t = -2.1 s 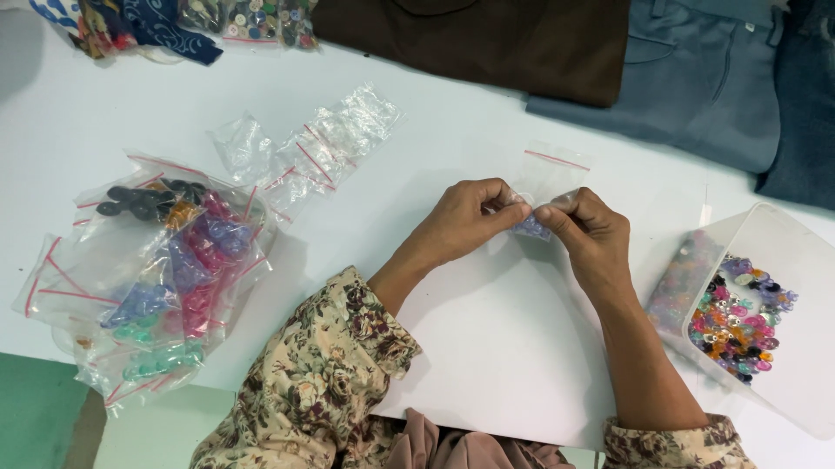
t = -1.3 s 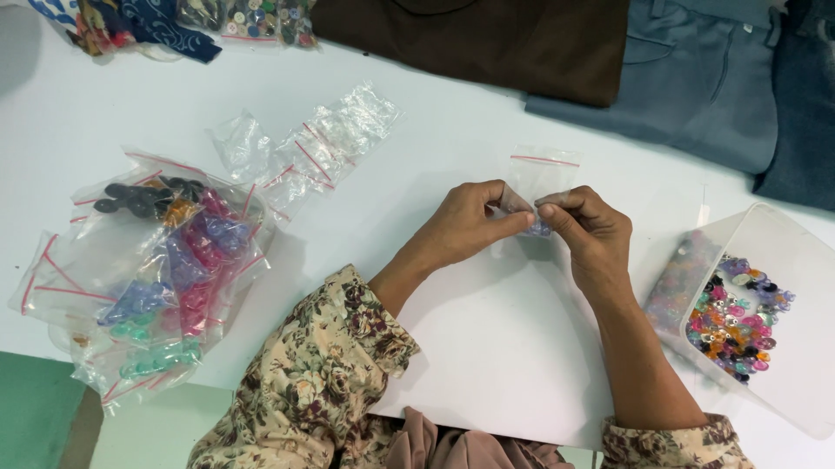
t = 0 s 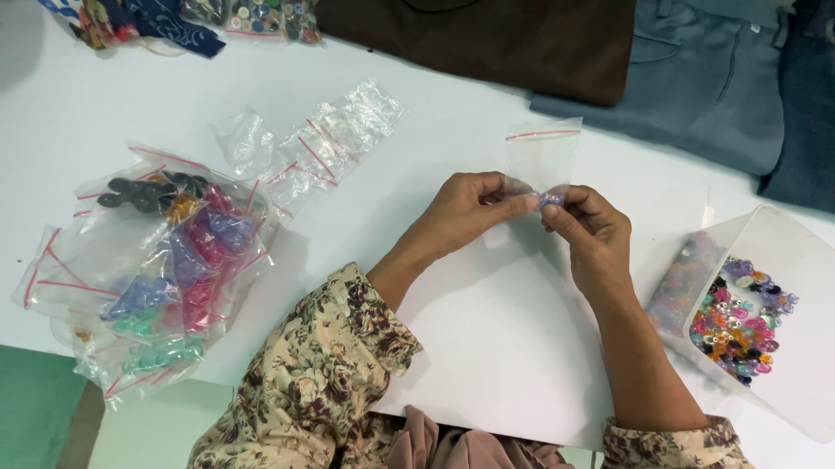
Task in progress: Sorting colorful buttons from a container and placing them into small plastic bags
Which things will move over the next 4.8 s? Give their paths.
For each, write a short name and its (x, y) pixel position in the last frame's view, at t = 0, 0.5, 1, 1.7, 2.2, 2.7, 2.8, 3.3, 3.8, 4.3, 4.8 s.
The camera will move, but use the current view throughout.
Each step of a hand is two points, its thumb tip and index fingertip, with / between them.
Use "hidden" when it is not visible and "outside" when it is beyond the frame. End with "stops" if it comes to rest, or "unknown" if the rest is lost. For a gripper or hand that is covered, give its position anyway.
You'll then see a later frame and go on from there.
small zip bag of purple buttons: (543, 167) (537, 172) (523, 174) (555, 181) (553, 184) (556, 196) (556, 198) (536, 209) (520, 247) (327, 371) outside
left hand: (537, 201)/(535, 199) (540, 212)/(532, 212) (519, 200)/(498, 203) (530, 217)/(526, 205) (525, 204)/(524, 202) (536, 206)/(529, 204) (535, 208)/(527, 205) (532, 215)/(527, 202) (519, 249)/(524, 234) (336, 368)/(337, 345) (90, 348)/(76, 334)
right hand: (545, 209)/(546, 200) (543, 215)/(546, 193) (525, 217)/(529, 202) (539, 207)/(534, 199) (532, 211)/(533, 203) (543, 209)/(542, 208) (541, 208)/(540, 207) (548, 215)/(549, 213) (537, 229)/(540, 226) (382, 320)/(386, 312) (122, 303)/(101, 298)

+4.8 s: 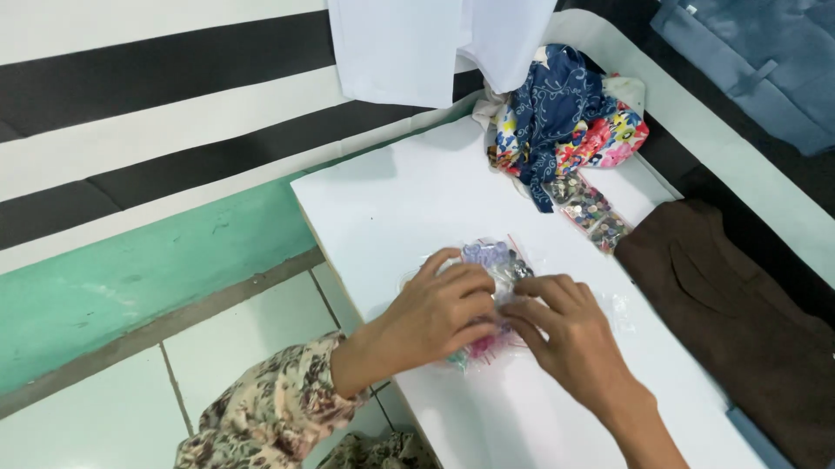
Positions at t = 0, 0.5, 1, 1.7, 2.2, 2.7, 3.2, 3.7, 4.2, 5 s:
small zip bag of purple buttons: (487, 264) (490, 256) (513, 270) (546, 300) stops
left hand: (500, 332)/(492, 316) (485, 330)/(496, 314) (486, 339)/(499, 322) outside outside outside outside outside outside outside
right hand: (507, 317)/(505, 308) (521, 315)/(497, 294) (521, 319)/(507, 300) outside outside outside outside outside outside outside

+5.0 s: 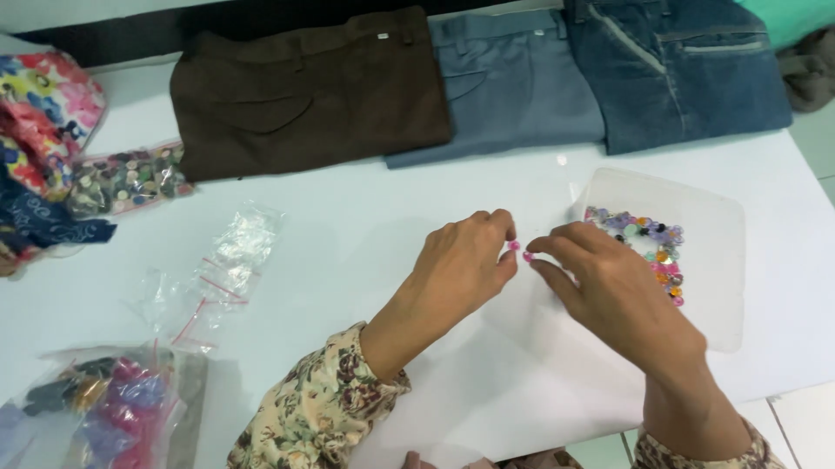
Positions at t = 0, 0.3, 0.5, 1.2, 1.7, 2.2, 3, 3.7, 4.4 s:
pink button: (514, 245) (430, 274) (424, 283) stops
pink button: (527, 257) (454, 275) (445, 277) stops
pink button: hidden hidden hidden hidden hidden hidden (455, 258) (437, 261) (442, 261)
left hand: (506, 251)/(503, 242) (424, 278)/(419, 273) (419, 288)/(413, 280) (584, 265)/(591, 253) (582, 264)/(576, 258) (587, 261)/(577, 258) (428, 266)/(421, 260) (425, 262)/(419, 251) (612, 279)/(606, 289)
right hand: (534, 265)/(530, 248) (460, 281)/(458, 272) (451, 281)/(453, 274) (610, 276)/(606, 262) (605, 284)/(598, 273) (611, 266)/(605, 253) (461, 262)/(459, 252) (451, 265)/(447, 250) (664, 312)/(642, 295)

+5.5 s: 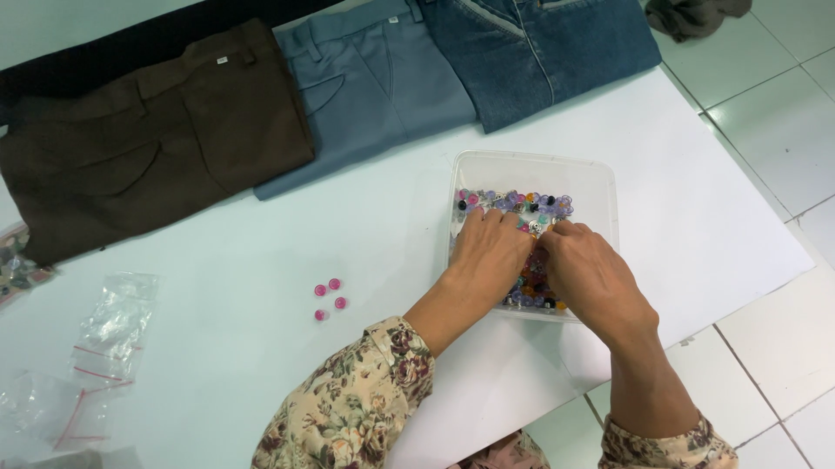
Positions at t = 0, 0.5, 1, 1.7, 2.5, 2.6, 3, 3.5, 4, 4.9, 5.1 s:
pink button: hidden hidden (358, 311) (335, 340) (329, 337) stops
pink button: hidden hidden (419, 276) (349, 335) (346, 328) stops
left hand: (514, 241)/(507, 254) (516, 243)/(513, 252) (342, 312)/(352, 311) (323, 344)/(323, 341) (470, 274)/(477, 274) (468, 266)/(474, 266) (463, 265)/(468, 261) (428, 246)/(439, 264) (300, 270)/(294, 272) (391, 249)/(411, 263) (471, 230)/(485, 244)
right hand: (557, 263)/(549, 258) (548, 245)/(548, 242) (427, 273)/(427, 269) (352, 331)/(355, 328) (561, 281)/(556, 273) (562, 280)/(561, 274) (562, 277)/(563, 275) (497, 254)/(504, 248) (335, 260)/(338, 259) (471, 245)/(464, 225) (542, 210)/(527, 199)

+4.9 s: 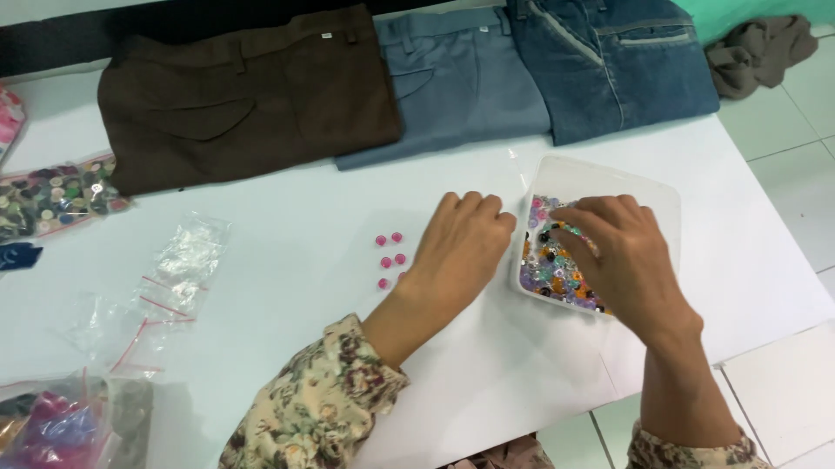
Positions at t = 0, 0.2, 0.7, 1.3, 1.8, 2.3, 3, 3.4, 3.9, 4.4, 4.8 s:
clear zip bag with red seal: (183, 268) (183, 268) (183, 268) (183, 268) (183, 268) (183, 268) (183, 268) (183, 268) (203, 277) (269, 272) (341, 251)
pink button: hidden hidden hidden hidden (574, 223) (420, 325) stops
left hand: (476, 230)/(492, 246) (538, 229)/(551, 243) (551, 213)/(553, 221) (561, 218)/(565, 228) (473, 259)/(475, 258) (391, 341)/(394, 337) (211, 324)/(150, 303) (219, 320)/(154, 298) (224, 329)/(136, 304) (237, 313)/(208, 262) (325, 250)/(320, 245)
right hand: (557, 236)/(555, 216) (614, 218)/(601, 206) (608, 232)/(610, 234) (586, 248)/(599, 246) (586, 225)/(585, 218) (423, 323)/(423, 321) (226, 282)/(214, 269) (227, 283)/(205, 266) (223, 282)/(222, 273) (291, 293)/(283, 299) (377, 251)/(368, 240)

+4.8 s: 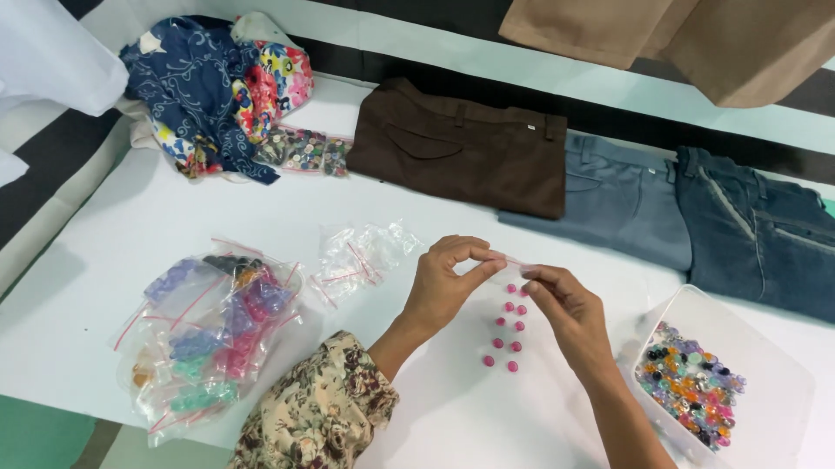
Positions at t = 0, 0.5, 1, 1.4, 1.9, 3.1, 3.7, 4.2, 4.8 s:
clear zip bag with red seal: (511, 271) (513, 294) (503, 308) (496, 320) (489, 324) (488, 300) (492, 307) stops
pink button: (522, 310) (522, 310) (522, 310) (522, 310) (522, 310) (522, 310) (522, 310) (522, 310) (524, 292)
left hand: (502, 265)/(499, 259) (508, 291)/(495, 288) (512, 343)/(511, 275) (499, 343)/(514, 302) (487, 348)/(507, 306) (501, 314)/(504, 269) (507, 326)/(512, 277) (507, 322)/(512, 275) (505, 318)/(509, 275)
right hand: (532, 286)/(525, 275) (523, 299)/(525, 288) (516, 310)/(515, 310) (506, 324)/(502, 326) (504, 325)/(486, 324) (520, 290)/(519, 278) (527, 295)/(529, 276) (528, 288)/(531, 274) (522, 302)/(524, 286)

